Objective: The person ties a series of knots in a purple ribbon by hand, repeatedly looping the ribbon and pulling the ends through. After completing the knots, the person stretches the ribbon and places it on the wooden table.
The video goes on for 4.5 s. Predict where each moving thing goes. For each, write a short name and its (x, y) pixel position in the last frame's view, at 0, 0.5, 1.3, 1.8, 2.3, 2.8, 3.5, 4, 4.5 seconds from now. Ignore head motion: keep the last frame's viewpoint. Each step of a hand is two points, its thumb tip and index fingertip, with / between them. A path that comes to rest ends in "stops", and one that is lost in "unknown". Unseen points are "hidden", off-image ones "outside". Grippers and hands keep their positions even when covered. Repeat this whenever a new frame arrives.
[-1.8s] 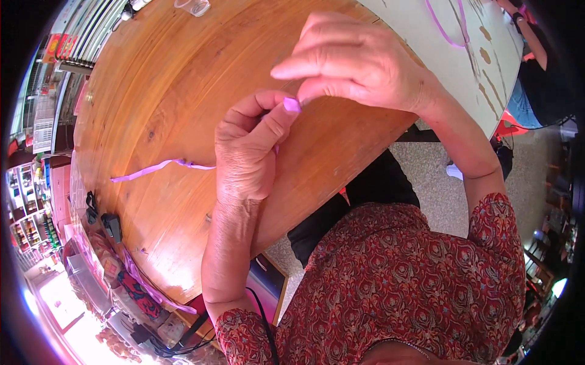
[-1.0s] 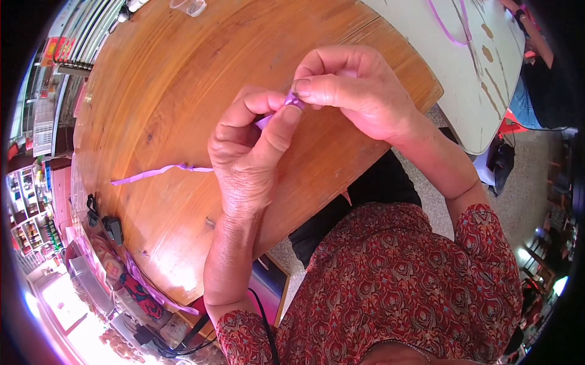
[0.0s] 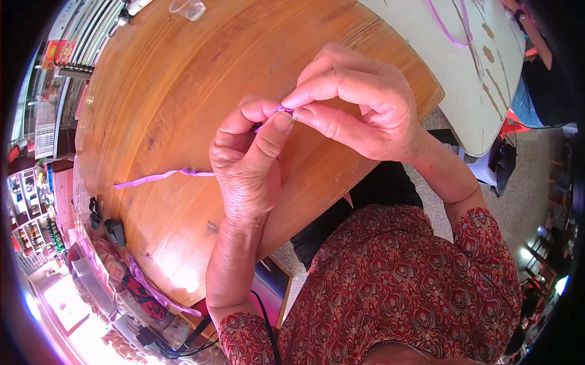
purple ribbon: (284, 109) (285, 108) (304, 106) (297, 104) (273, 132) (317, 117) (318, 109) (310, 110) (279, 107)
left hand: (282, 124)/(275, 109) (281, 123)/(276, 108) (297, 124)/(291, 109) (288, 120)/(281, 110) (300, 121)/(297, 117) (306, 124)/(305, 122) (296, 123)/(294, 121) (290, 118)/(285, 116) (286, 110)/(280, 100)
right hand: (308, 109)/(295, 103) (304, 107)/(298, 98) (320, 98)/(318, 92) (326, 90)/(312, 65) (339, 121)/(328, 103) (359, 111)/(358, 95) (367, 99)/(354, 59) (352, 113)/(337, 98) (312, 122)/(288, 112)

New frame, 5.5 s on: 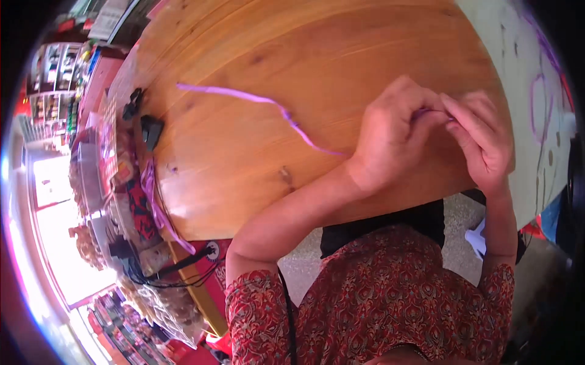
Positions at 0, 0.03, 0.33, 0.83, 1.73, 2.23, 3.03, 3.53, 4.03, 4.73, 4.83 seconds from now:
purple ribbon: (315, 146) (314, 146) (319, 146) (323, 139) (437, 90) (434, 96) (435, 106) (433, 116) (424, 85) (428, 84) (428, 85)
left hand: (435, 112)/(436, 110) (436, 110)/(437, 109) (433, 107)/(431, 104) (432, 98)/(428, 92) (421, 92)/(419, 85) (420, 98)/(419, 93) (419, 105)/(418, 98) (413, 93)/(411, 87) (420, 96)/(422, 83) (420, 95)/(422, 88) (419, 98)/(421, 91)
right hand: (452, 122)/(449, 98) (452, 123)/(448, 101) (459, 117)/(457, 109) (475, 127)/(471, 117) (472, 113)/(467, 106) (456, 107)/(446, 82) (453, 119)/(450, 100) (449, 144)/(445, 136) (431, 108)/(425, 83) (446, 116)/(451, 94) (445, 117)/(453, 96)

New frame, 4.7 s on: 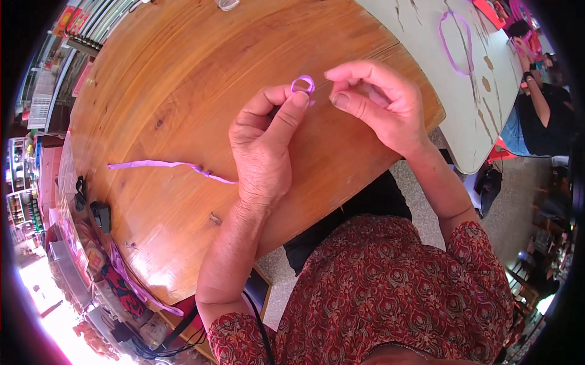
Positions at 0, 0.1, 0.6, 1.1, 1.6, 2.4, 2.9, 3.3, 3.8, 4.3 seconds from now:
purple ribbon: (303, 81) (306, 82) (303, 82) (295, 91) (304, 94) (302, 96) (311, 95) (309, 99) (307, 100) (322, 104)
left hand: (298, 97)/(301, 88) (300, 100)/(301, 92) (296, 98)/(297, 90) (289, 101)/(293, 94) (301, 98)/(302, 93) (301, 101)/(299, 97) (312, 103)/(309, 97) (302, 105)/(303, 95) (299, 105)/(300, 95) (317, 113)/(316, 98)
right hand: (338, 103)/(333, 79) (337, 104)/(335, 80) (317, 108)/(322, 97) (321, 109)/(324, 105) (326, 91)/(327, 87) (328, 97)/(326, 80) (325, 93)/(324, 92) (322, 92)/(314, 95) (325, 99)/(320, 92) (332, 99)/(333, 96)

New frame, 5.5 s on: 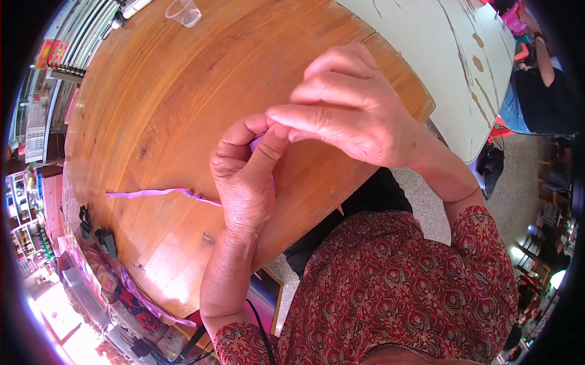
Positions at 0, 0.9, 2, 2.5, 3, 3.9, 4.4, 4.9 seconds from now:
purple ribbon: (257, 143) (289, 121) (230, 144) (220, 167) (245, 200) (284, 195) (300, 163) (283, 155)
left hand: (280, 129)/(278, 117) (269, 129)/(264, 121) (221, 161)/(210, 145) (232, 166)/(223, 158) (252, 205)/(242, 192) (196, 266)/(189, 270) (167, 278)/(163, 280) (155, 281)/(153, 279)
right hand: (304, 140)/(279, 108) (359, 83)/(353, 63) (263, 136)/(232, 117) (244, 159)/(219, 150) (291, 174)/(271, 183) (492, 51)/(487, 38) (501, 34)/(494, 23) (492, 31)/(484, 19)

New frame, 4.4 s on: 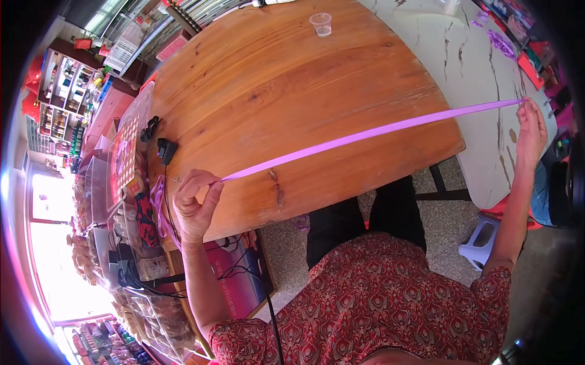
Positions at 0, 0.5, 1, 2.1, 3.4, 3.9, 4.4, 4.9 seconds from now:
purple ribbon: (370, 133) (361, 128) (359, 137) (351, 176) (361, 189) (355, 178) (355, 182) (354, 186)
left hand: (221, 184)/(218, 181) (205, 184)/(205, 182) (208, 156)/(215, 149) (345, 188)/(333, 165) (356, 196)/(353, 191) unknown
right hand: (528, 104)/(525, 96) (524, 103)/(520, 93) (511, 99)/(504, 84) (354, 189)/(351, 158) (360, 200)/(361, 183) (364, 188)/(366, 170) (363, 189)/(366, 173) (361, 192)/(362, 180)

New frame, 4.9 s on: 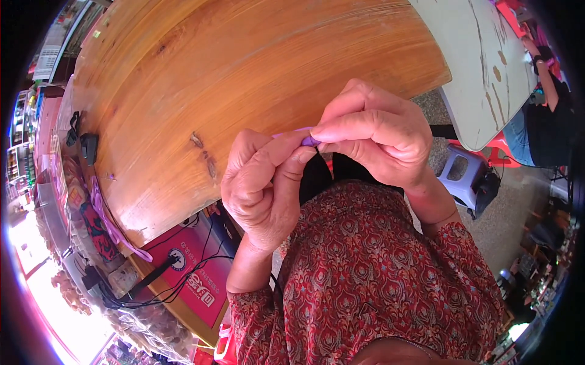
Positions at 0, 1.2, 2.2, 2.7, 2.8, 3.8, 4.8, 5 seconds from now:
purple ribbon: (310, 141) (331, 150) (335, 159) (348, 155) (350, 152) (336, 154) (331, 148) (336, 146)
left hand: (309, 147)/(303, 133) (327, 159)/(324, 147) (334, 165)/(328, 155) (343, 162)/(338, 151) (344, 162)/(341, 150) (341, 164)/(329, 147) (335, 175)/(335, 159) (337, 156)/(331, 142)
right hand: (323, 150)/(322, 131) (337, 162)/(330, 135) (346, 163)/(340, 144) (357, 163)/(354, 141) (357, 163)/(352, 136) (348, 162)/(341, 131) (355, 175)/(356, 160) (360, 175)/(353, 144)

